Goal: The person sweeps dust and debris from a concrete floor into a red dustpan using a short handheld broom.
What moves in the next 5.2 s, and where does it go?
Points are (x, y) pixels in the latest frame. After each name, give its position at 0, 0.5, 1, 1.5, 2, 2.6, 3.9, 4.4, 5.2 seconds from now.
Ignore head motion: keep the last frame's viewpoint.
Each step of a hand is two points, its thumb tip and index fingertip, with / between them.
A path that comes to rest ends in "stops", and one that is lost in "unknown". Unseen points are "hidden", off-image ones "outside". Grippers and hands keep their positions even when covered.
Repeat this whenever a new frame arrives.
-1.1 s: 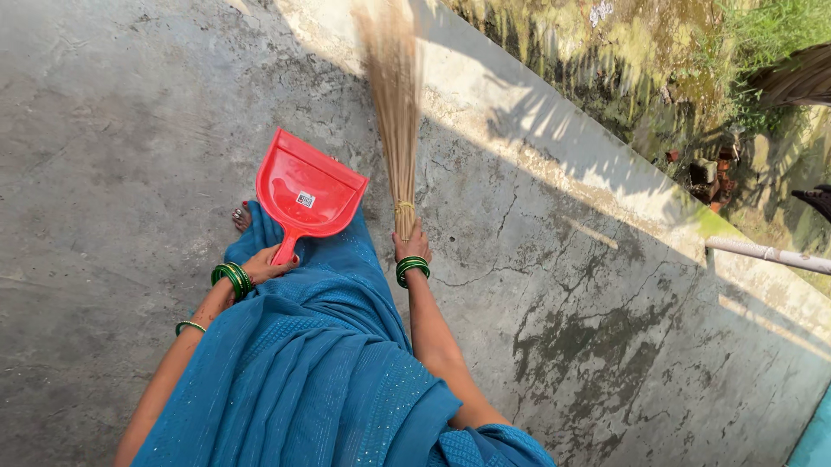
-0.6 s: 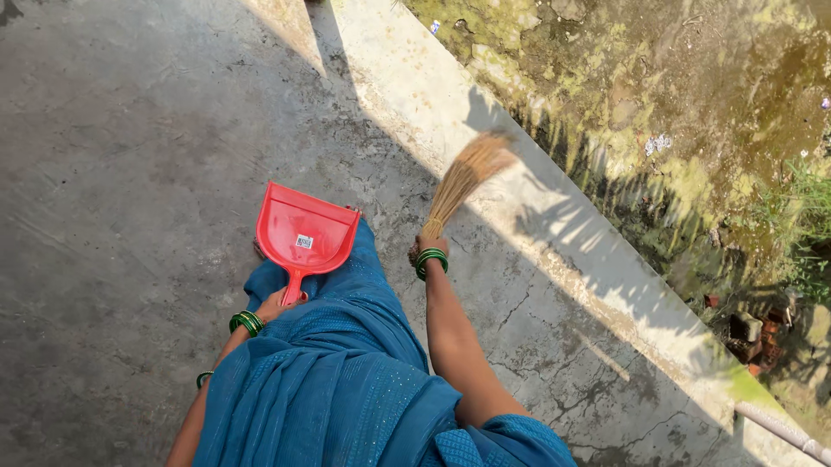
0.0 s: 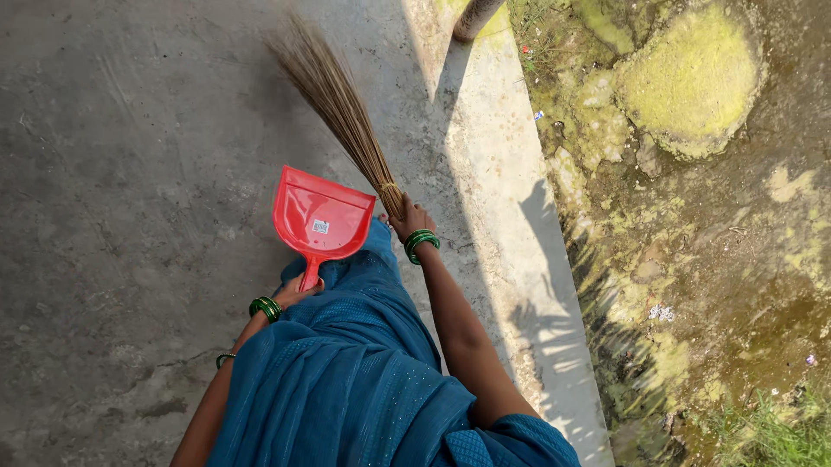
red plastic dustpan: (322, 218) (271, 196) (198, 163) (180, 144) (182, 96) (173, 98) (192, 175) (199, 189) (228, 229)
short straw hand broom: (351, 130) (356, 151) (203, 100) (321, 42) (163, 4) outside (132, 95) (123, 124) (153, 79)
left hand: (328, 284)/(329, 276) (288, 263)/(288, 258) (217, 234)/(223, 233) (211, 197)/(225, 204) (229, 147)/(236, 150) (226, 134)/(237, 141) (242, 174)/(257, 175) (247, 189)/(267, 191) (279, 234)/(294, 235)
right hand: (391, 219)/(407, 192) (357, 223)/(375, 215) (284, 191)/(292, 158) (313, 93)/(322, 104) (255, 62)/(255, 30) (301, 7)/(321, 15) (219, 39)/(208, 55) (247, 94)/(224, 108) (252, 88)/(237, 92)

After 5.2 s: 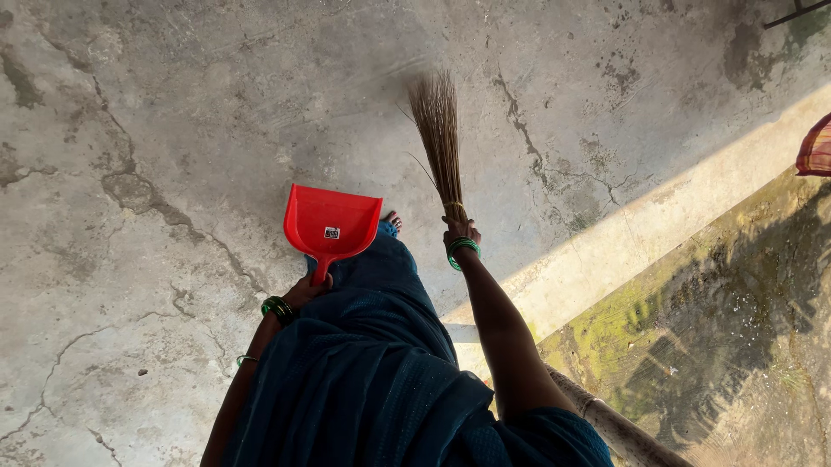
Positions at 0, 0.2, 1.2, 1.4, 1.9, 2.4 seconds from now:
red plastic dustpan: (331, 226) (333, 216) (332, 122) (335, 99) (321, 80) outside
short straw hand broom: (443, 158) (377, 140) (397, 42) (314, 56) (416, 25) outside
left hand: (337, 276)/(334, 282) (339, 267)/(339, 273) (352, 168)/(351, 177) (353, 153)/(351, 162) (339, 127)/(338, 138) (315, 46)/(316, 63)
right hand: (449, 232)/(442, 217) (410, 237)/(400, 223) (418, 141)/(410, 129) (395, 140)/(381, 126) (428, 97)/(421, 90) (375, 72)/(362, 66)

